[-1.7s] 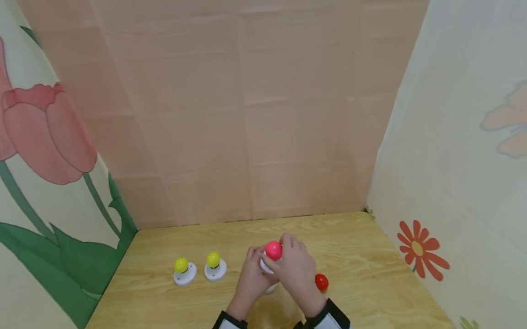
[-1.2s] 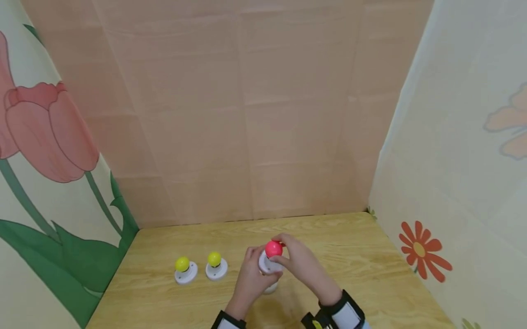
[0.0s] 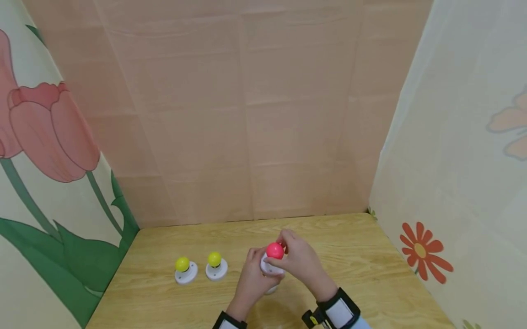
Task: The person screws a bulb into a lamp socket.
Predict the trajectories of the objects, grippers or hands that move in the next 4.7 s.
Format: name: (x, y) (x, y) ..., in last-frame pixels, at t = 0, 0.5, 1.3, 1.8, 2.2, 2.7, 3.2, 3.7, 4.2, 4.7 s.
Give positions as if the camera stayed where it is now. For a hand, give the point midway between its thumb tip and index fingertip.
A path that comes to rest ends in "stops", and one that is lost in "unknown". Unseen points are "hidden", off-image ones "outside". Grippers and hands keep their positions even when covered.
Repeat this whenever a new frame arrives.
right hand: (285, 254) (282, 250) (282, 251) (280, 244) (284, 249) (283, 252) stops

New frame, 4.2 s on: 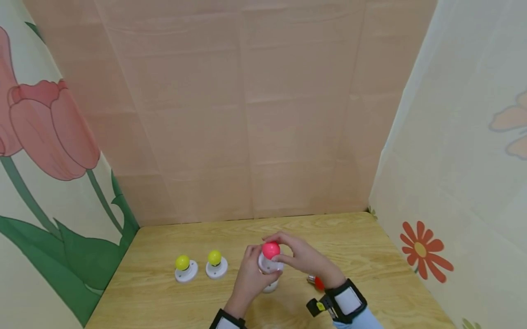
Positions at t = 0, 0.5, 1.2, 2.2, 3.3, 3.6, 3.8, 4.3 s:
pink light bulb: (271, 249) (272, 250) (271, 250) (269, 247) (252, 244) (194, 230) (186, 247) (197, 278)
white round lamp socket: (269, 263) (270, 265) (266, 264) (268, 261) (254, 258) (201, 241) (192, 258) (203, 288)
left hand: (289, 256) (291, 258) (288, 260) (286, 257) (268, 254) (218, 240) (205, 256) (215, 288)
right hand: (281, 251) (280, 252) (280, 249) (288, 234) (331, 260) (329, 259) stops

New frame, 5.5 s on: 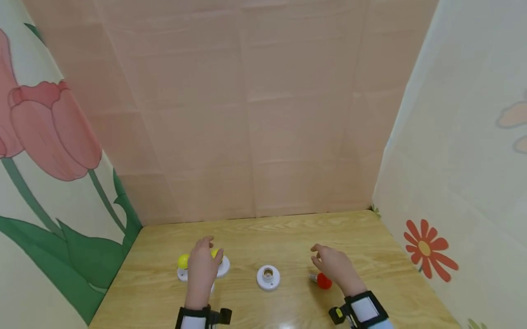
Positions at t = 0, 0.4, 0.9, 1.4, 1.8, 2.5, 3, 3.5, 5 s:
white round lamp socket: (268, 277) (268, 277) (268, 277) (273, 275) (271, 275) (260, 242) (258, 251) (259, 254) (262, 261)
left hand: (231, 245) (258, 260) (266, 270) (285, 271) (281, 277) (274, 245) (273, 254) (274, 258) (276, 263)
right hand: (326, 256) (321, 256) (321, 257) (320, 258) (322, 258) (321, 258) (321, 260) (332, 277) (331, 281)

